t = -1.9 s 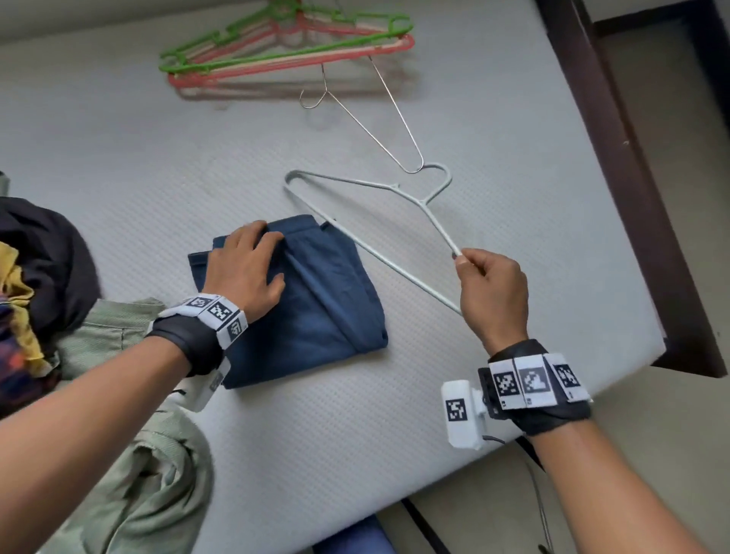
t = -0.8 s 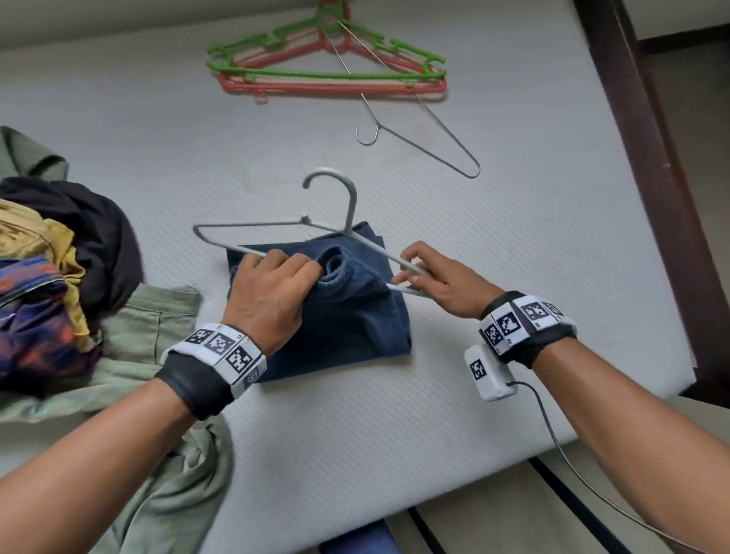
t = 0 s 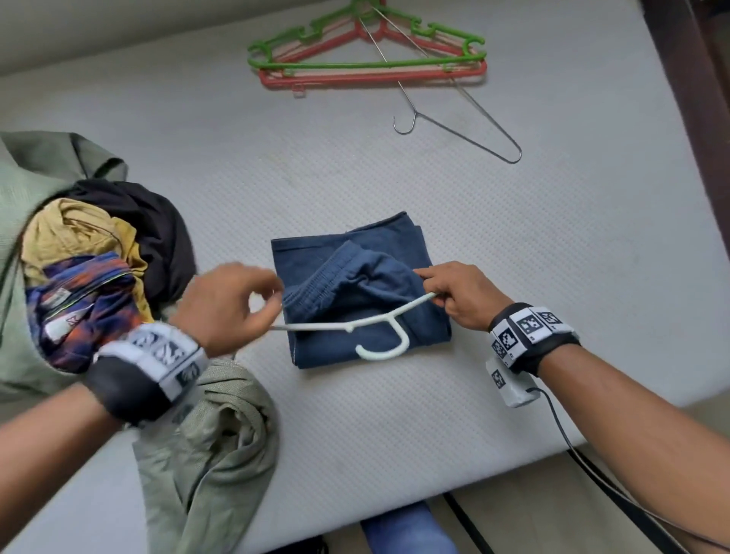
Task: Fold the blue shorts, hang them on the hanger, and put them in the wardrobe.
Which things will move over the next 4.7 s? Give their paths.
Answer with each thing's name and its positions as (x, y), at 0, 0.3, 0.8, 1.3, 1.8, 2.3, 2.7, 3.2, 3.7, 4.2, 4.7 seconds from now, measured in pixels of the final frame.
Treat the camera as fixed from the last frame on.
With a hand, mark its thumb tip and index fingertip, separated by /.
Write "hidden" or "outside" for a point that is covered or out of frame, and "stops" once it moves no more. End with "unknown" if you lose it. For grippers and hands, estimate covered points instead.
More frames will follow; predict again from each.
blue shorts: (359, 288) (363, 290) (364, 278) (364, 269) (357, 274) (362, 272) (363, 279) (284, 382) hidden hidden hidden
white plastic hanger: (367, 320) (366, 328) (382, 354) (374, 355) (388, 373) (391, 374) (396, 370) (317, 298) hidden hidden hidden
left hand: (282, 302)/(283, 302) (349, 294)/(336, 248) (358, 237)/(366, 204) (353, 330)/(346, 318) (317, 358)/(324, 333) (312, 387)/(324, 358) (333, 386)/(318, 385) (163, 337)/(169, 332) unknown
right hand: (441, 299)/(440, 305) (438, 298)/(440, 307) (473, 327)/(469, 335) (465, 335)/(463, 346) (440, 314)/(437, 312) (462, 343)/(453, 333) (463, 342)/(465, 335) (475, 349)/(449, 352) unknown

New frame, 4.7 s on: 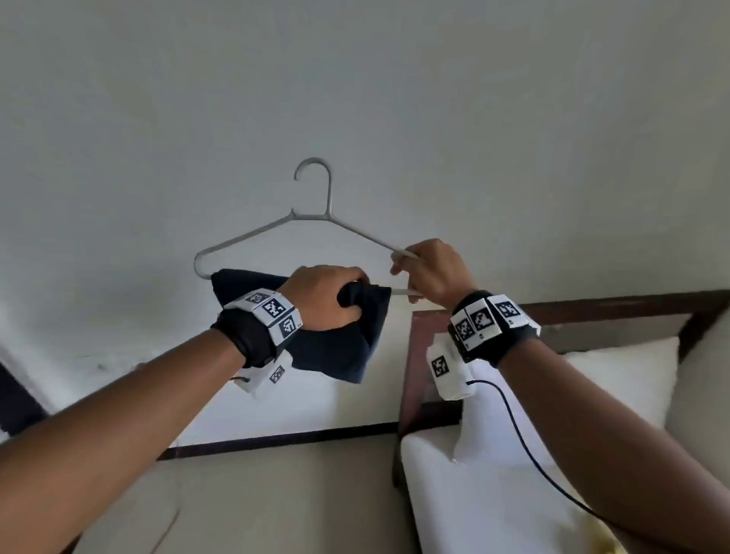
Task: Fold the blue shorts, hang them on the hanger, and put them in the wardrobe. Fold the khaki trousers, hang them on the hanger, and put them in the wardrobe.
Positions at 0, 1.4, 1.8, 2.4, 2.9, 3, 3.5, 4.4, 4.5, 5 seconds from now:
blue shorts: (319, 334) outside hidden hidden hidden hidden hidden hidden hidden hidden
white plastic hanger: (310, 238) outside hidden hidden hidden hidden hidden hidden hidden hidden
left hand: (369, 311)/(376, 289) outside unknown
right hand: (399, 259)/(398, 280) outside outside unknown

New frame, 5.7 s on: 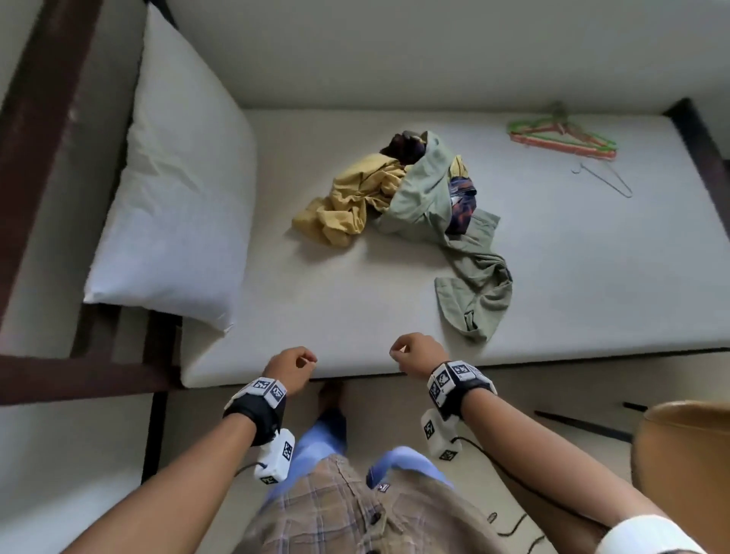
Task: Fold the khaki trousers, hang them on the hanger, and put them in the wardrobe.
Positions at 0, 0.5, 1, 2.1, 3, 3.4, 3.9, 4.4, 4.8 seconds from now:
khaki trousers: (456, 246) (456, 246) (418, 223) (444, 145) (421, 199) (430, 225) (455, 184) (441, 295) (446, 309)
left hand: (310, 369)/(316, 367) (372, 247)/(375, 246) (403, 221)/(391, 212) (435, 23)/(424, 48) (412, 102)/(414, 107) (429, 259)/(420, 195) (414, 181)/(422, 170) (444, 254)/(466, 236) (447, 273)/(463, 255)
right hand: (392, 355)/(389, 359) (437, 248)/(434, 245) (434, 216)/(443, 213) (479, 23)/(487, 40) (390, 213)/(381, 208) (493, 121)/(480, 127) (580, 82)/(569, 75) (497, 318)/(500, 269) (612, 260)/(573, 249)

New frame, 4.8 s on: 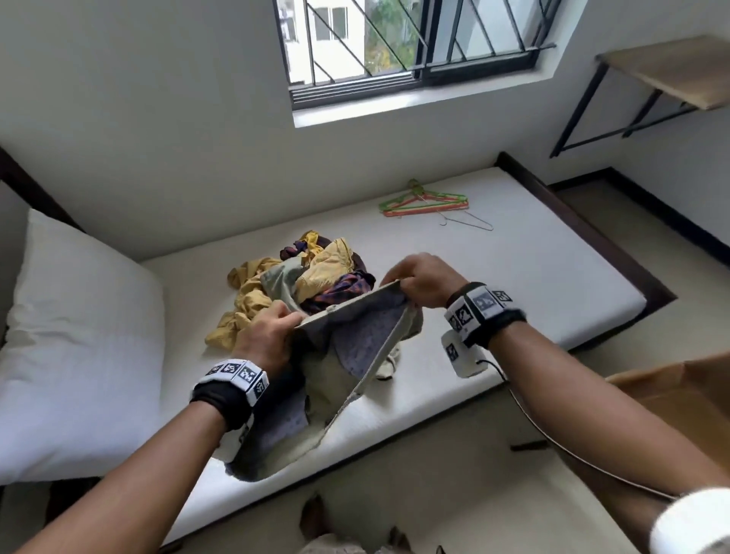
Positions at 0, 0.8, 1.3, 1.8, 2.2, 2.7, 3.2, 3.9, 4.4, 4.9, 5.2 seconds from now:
khaki trousers: (325, 371) (518, 321) (632, 235) (527, 318) (631, 162) (677, 64) (471, 283) (472, 262) (480, 249) (517, 237) (587, 143)
left hand: (299, 340)/(308, 321) (404, 227)/(415, 212) (511, 118)/(548, 81) (459, 212)/(482, 209) (570, 77)/(594, 61) (565, 25)/outside (376, 278)/(390, 280) (434, 288)/(453, 276) (459, 263)/(469, 265) (498, 213)/(502, 206) (585, 99)/(581, 67)
right hand: (405, 288)/(380, 289) outside/(729, 274) outside (701, 374)/(668, 361) outside outside (504, 370)/(496, 360) (467, 295)/(466, 275) (449, 298)/(477, 286) (547, 282)/(554, 266) outside/(726, 80)

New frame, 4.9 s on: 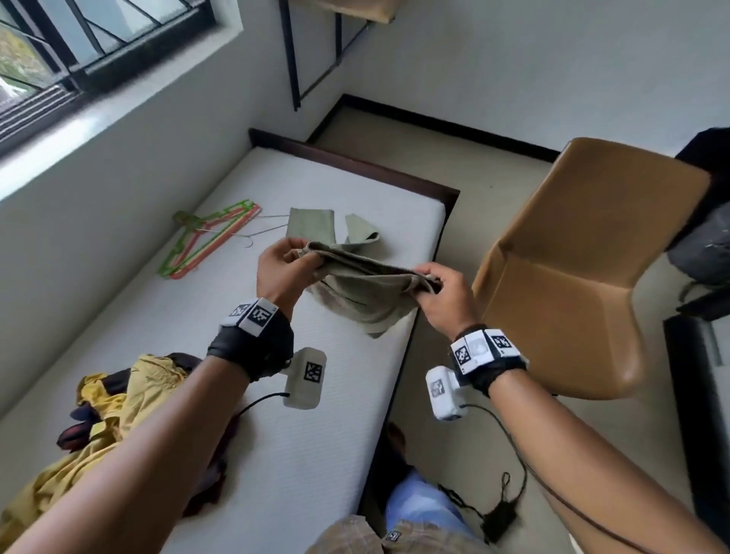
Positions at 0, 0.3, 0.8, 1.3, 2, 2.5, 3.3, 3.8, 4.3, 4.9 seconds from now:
khaki trousers: (356, 274) (384, 173) (402, 150) outside (338, 246) (334, 349) (349, 288) (344, 297) (342, 297) (348, 319)
left hand: (320, 261)/(318, 253) (345, 113)/(309, 67) outside outside (296, 297)/(294, 287) (286, 462)/(292, 451) (329, 281)/(327, 274) (331, 382)/(336, 334) (322, 363)/(336, 344) (313, 362)/(314, 363)
right hand: (409, 293)/(406, 277) (493, 79)/(473, 36) outside outside (377, 256)/(370, 248) (378, 419)/(366, 413) (369, 267)/(365, 264) (357, 373)/(354, 333) (368, 360)/(355, 342) (370, 360)/(364, 354)

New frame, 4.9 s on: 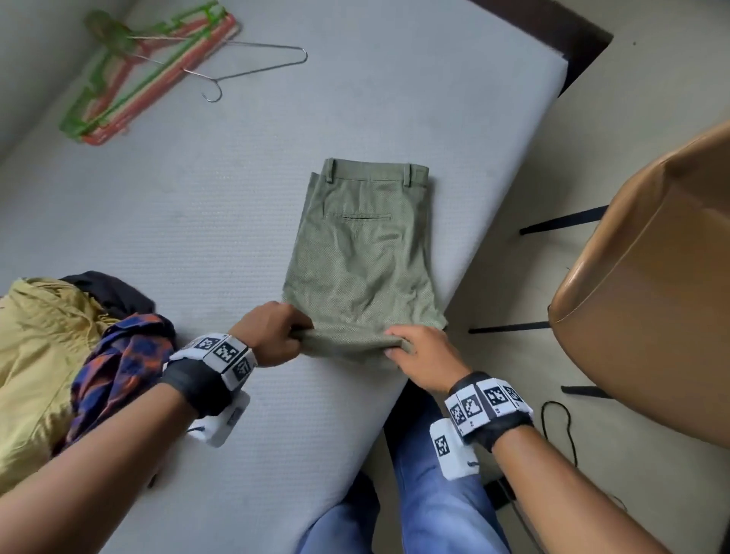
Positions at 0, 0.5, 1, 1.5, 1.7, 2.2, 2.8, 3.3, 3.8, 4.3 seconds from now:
khaki trousers: (363, 263) (372, 224) (359, 238) (382, 249) (382, 249) (382, 249) (382, 249) (382, 256) (373, 263) (365, 253)
thin metal wire hanger: (222, 59) (222, 59) (222, 59) (222, 59) (222, 59) (232, 84) (313, 113) (315, 112) stops
left hand: (289, 346)/(290, 347) (335, 179)/(328, 146) (320, 185)/(295, 159) (236, 203)/(170, 171) (234, 202)/(171, 164) (233, 205)/(175, 164) (238, 212)/(176, 169) (367, 176)/(367, 167) (374, 200)/(368, 194) (368, 193)/(351, 208)
right hand: (387, 352)/(379, 336) (433, 165)/(417, 165) (390, 187)/(392, 173) (280, 129)/(273, 118) (251, 101)/(235, 73) (295, 103)/(299, 107) (375, 127)/(367, 108) (381, 154)/(376, 139) (383, 150)/(379, 148) (379, 157)/(377, 144)

